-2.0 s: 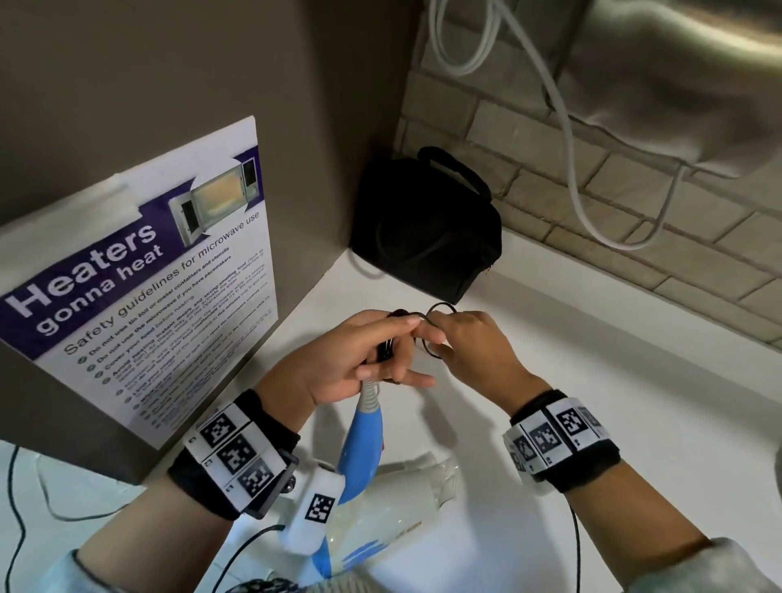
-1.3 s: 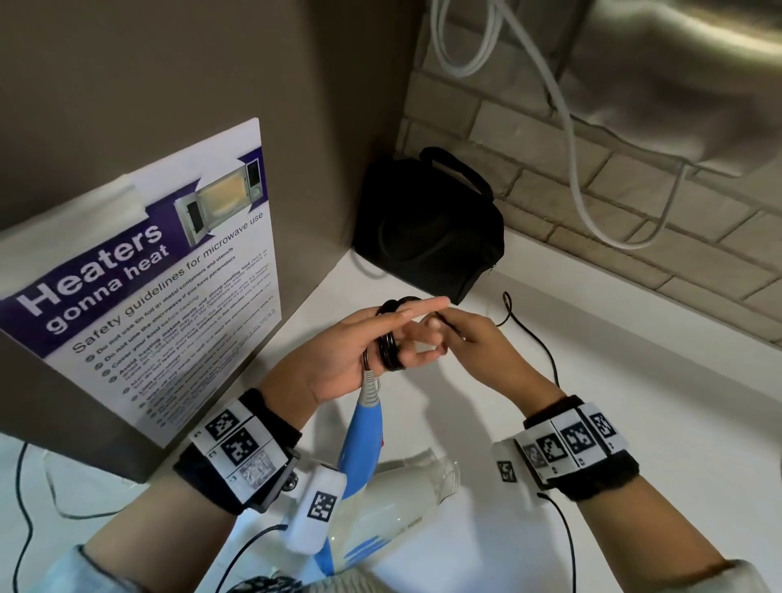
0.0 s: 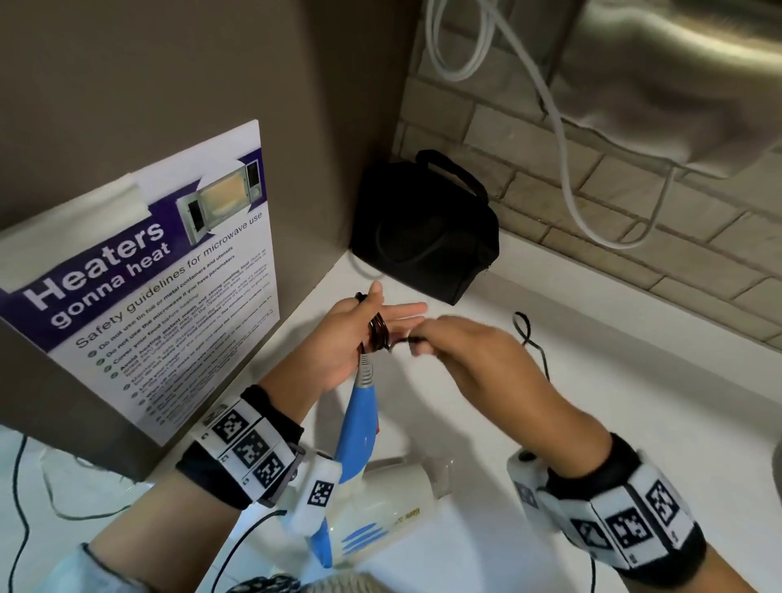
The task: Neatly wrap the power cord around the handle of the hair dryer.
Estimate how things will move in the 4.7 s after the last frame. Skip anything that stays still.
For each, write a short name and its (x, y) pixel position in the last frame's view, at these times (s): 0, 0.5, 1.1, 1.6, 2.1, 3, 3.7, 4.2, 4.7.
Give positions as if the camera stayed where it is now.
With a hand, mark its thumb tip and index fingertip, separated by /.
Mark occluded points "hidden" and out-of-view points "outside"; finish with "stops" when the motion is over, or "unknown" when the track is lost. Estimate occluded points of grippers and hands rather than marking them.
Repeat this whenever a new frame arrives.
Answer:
black power cord: (376, 330) (389, 345) (368, 320) (370, 320) (400, 365) (366, 324) (394, 344) (395, 352) (388, 337)
left hand: (380, 283)/(414, 310) (401, 292)/(436, 330) (391, 315)/(391, 279) (396, 314)/(389, 282) (416, 331)/(454, 356) (376, 297)/(398, 291) (403, 300)/(434, 328) (403, 297)/(421, 349) (393, 302)/(410, 313)
right hand: (422, 349)/(405, 346) (400, 284)/(399, 304) (402, 381)/(389, 381) (442, 337)/(439, 345) (400, 282)/(406, 289) (404, 387)/(402, 390) (411, 333)/(404, 338) (403, 299)/(402, 323) (401, 371)/(394, 371)

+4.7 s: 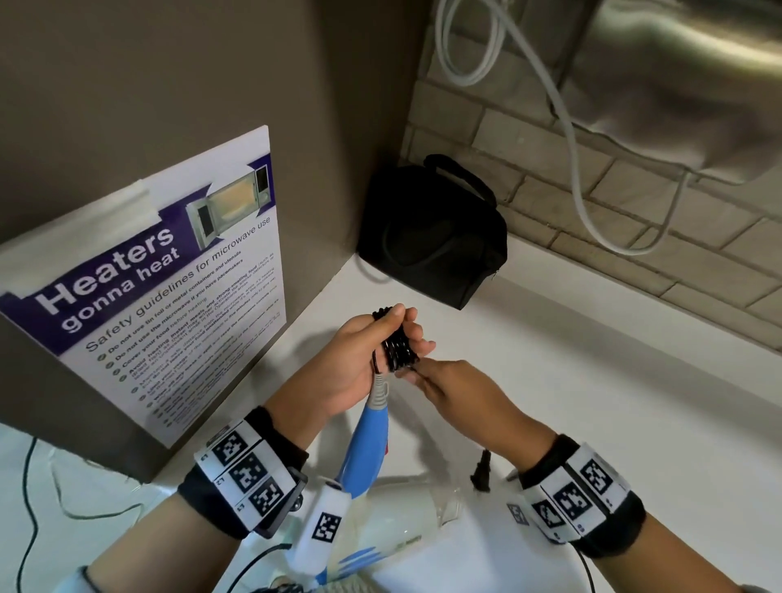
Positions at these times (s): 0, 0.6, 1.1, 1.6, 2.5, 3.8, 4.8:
black power cord: (395, 342) (403, 341) (392, 339) (393, 339) (406, 358) (419, 375) (427, 367)
left hand: (401, 307)/(418, 319) (415, 310)/(430, 328) (394, 305)/(411, 318) (392, 299)/(415, 314) (413, 308)/(430, 351) (422, 318)/(415, 363) (417, 351)/(423, 359)
right hand: (408, 377)/(401, 376) (416, 379)/(413, 391) (416, 389)/(413, 404) (419, 405)/(414, 416) (430, 318)/(433, 322) (420, 328)/(431, 359) (435, 341)/(430, 369)

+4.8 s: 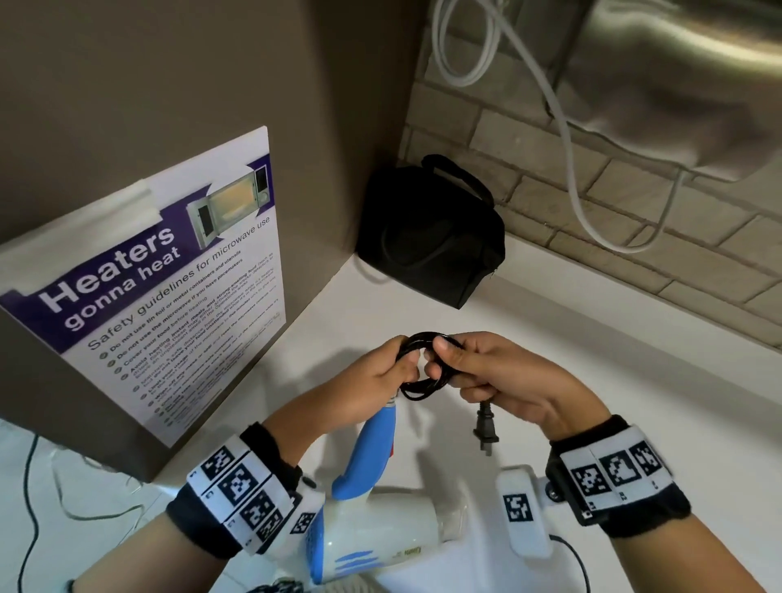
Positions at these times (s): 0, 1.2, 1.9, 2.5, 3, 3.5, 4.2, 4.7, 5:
black power cord: (426, 364) (424, 358) (427, 356) (425, 357) (424, 356) (419, 353) (403, 348) stops
left hand: (416, 349)/(422, 357) (411, 353)/(409, 367) (411, 355)/(408, 371) (408, 354)/(408, 373) (407, 352)/(404, 374) (403, 354)/(404, 370) (390, 346)/(390, 362) (383, 347)/(388, 363) (384, 350)/(389, 365)
right hand: (434, 339)/(429, 366) (434, 331)/(423, 361) (441, 330)/(427, 353) (445, 335)/(435, 356) (455, 317)/(444, 329) (432, 346)/(420, 336) (424, 370)/(413, 325) (483, 326)/(446, 326) (473, 339)/(452, 345)

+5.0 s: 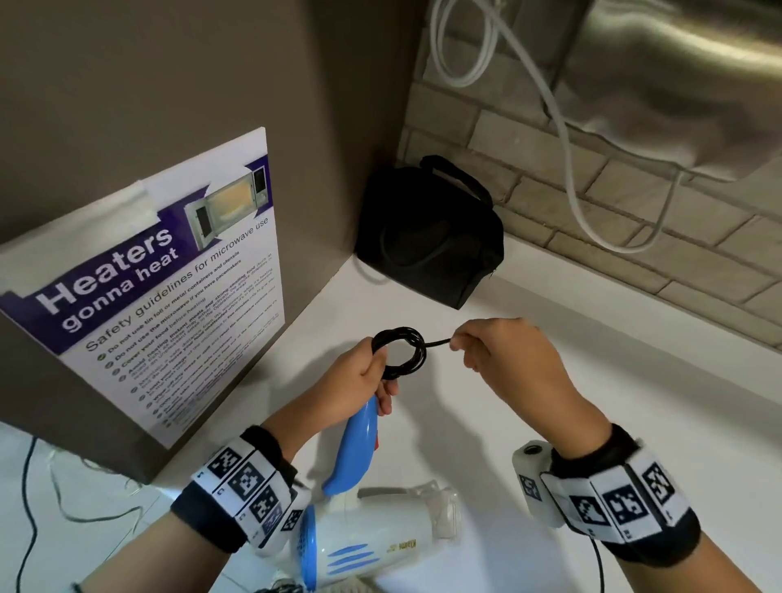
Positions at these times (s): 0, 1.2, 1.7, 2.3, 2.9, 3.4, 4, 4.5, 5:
blue and white hair dryer: (360, 510) (360, 513) (360, 515) (367, 513) (375, 517) (378, 511) (378, 484) (388, 483) (390, 498)
black power cord: (400, 351) (408, 351) (415, 353) (416, 355) (426, 359) (424, 354) (381, 332) (395, 329) (393, 330)
left hand: (383, 351)/(388, 366) (392, 351)/(394, 367) (397, 360)/(400, 369) (394, 367)/(401, 365) (416, 364)/(417, 362) (422, 355)/(425, 353) (386, 315)/(397, 323) (411, 349)/(388, 348) (411, 302)/(412, 316)
right hand: (471, 339)/(451, 346) (432, 338)/(422, 335) (416, 348)/(420, 352) (430, 339)/(414, 346) (431, 374)/(424, 356) (434, 363)/(439, 375) (414, 354)/(405, 375) (453, 353)/(434, 356) (417, 355)/(396, 372)

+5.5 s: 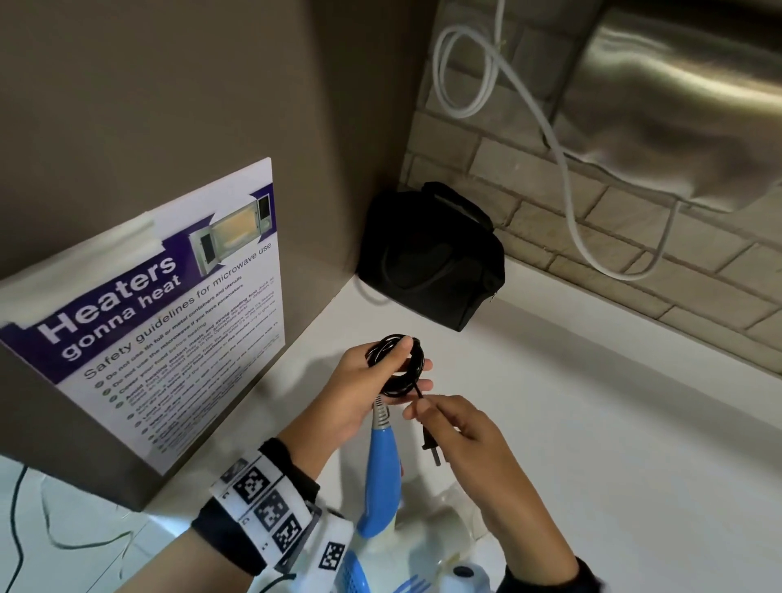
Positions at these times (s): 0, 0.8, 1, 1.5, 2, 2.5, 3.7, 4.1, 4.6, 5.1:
blue and white hair dryer: (391, 538) (397, 544) (396, 546) (394, 545) (392, 544) (396, 545) (399, 551) stops
black power cord: (396, 366) (420, 366) (421, 364) (413, 361) (413, 363) (424, 370) (430, 369) (432, 371) stops
left hand: (406, 337)/(419, 347) (411, 358)/(417, 370) (408, 351)/(413, 380) (401, 358)/(407, 378) (406, 352)/(407, 375) (418, 362)/(416, 366) (421, 358)/(431, 385) (417, 360)/(413, 373) (420, 363)/(426, 352) (424, 364)/(426, 356)
right hand: (421, 402)/(405, 416) (439, 373)/(429, 397) (439, 366)/(429, 397) (427, 389)/(420, 401) (438, 379)/(432, 375) (436, 366)/(429, 383) (429, 373)/(442, 391) (431, 381)/(426, 385) (429, 384)/(437, 375) (432, 385)/(427, 364)

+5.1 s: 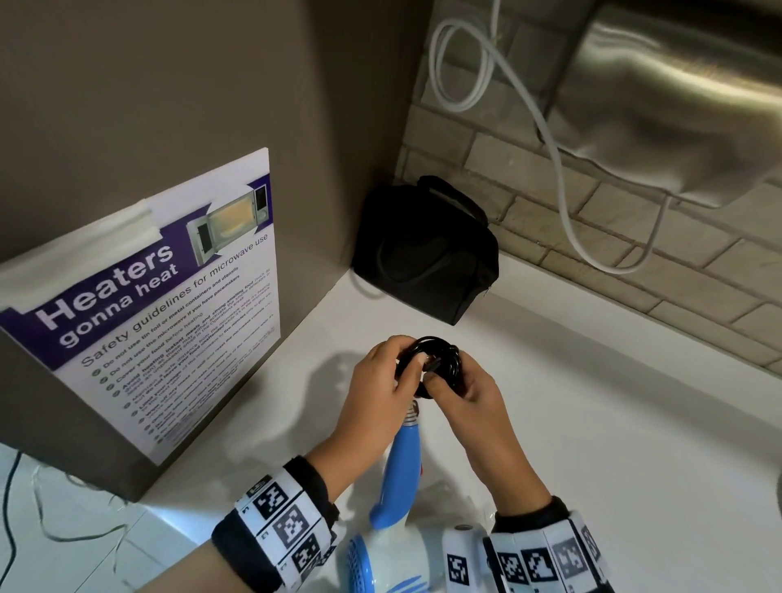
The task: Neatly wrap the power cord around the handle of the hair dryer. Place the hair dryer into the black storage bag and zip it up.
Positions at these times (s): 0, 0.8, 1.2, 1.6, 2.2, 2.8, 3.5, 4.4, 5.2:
blue and white hair dryer: (398, 538) (400, 535) (401, 536) (402, 541) (412, 541) (446, 513) (467, 498) (460, 494) (460, 494)
black power cord: (431, 367) (434, 373) (438, 368) (440, 369) (453, 375) (489, 400) stops
black storage bag: (425, 251) (425, 251) (425, 251) (425, 251) (425, 251) (425, 251) (425, 251) (421, 249) (367, 356)
left hand: (419, 355)/(421, 347) (423, 361)/(432, 353) (415, 363)/(433, 352) (421, 359)/(434, 347) (426, 393)/(434, 374) (440, 468)/(441, 436) (459, 448)/(451, 426) (377, 407)/(383, 400) (351, 334)/(354, 338)
right hand: (428, 375)/(422, 355) (434, 384)/(441, 365) (444, 374)/(442, 350) (455, 364)/(442, 358) (470, 372)/(459, 374) (504, 404)/(513, 401) (515, 413)/(513, 414) (444, 294)/(459, 247) (443, 334)/(432, 324)

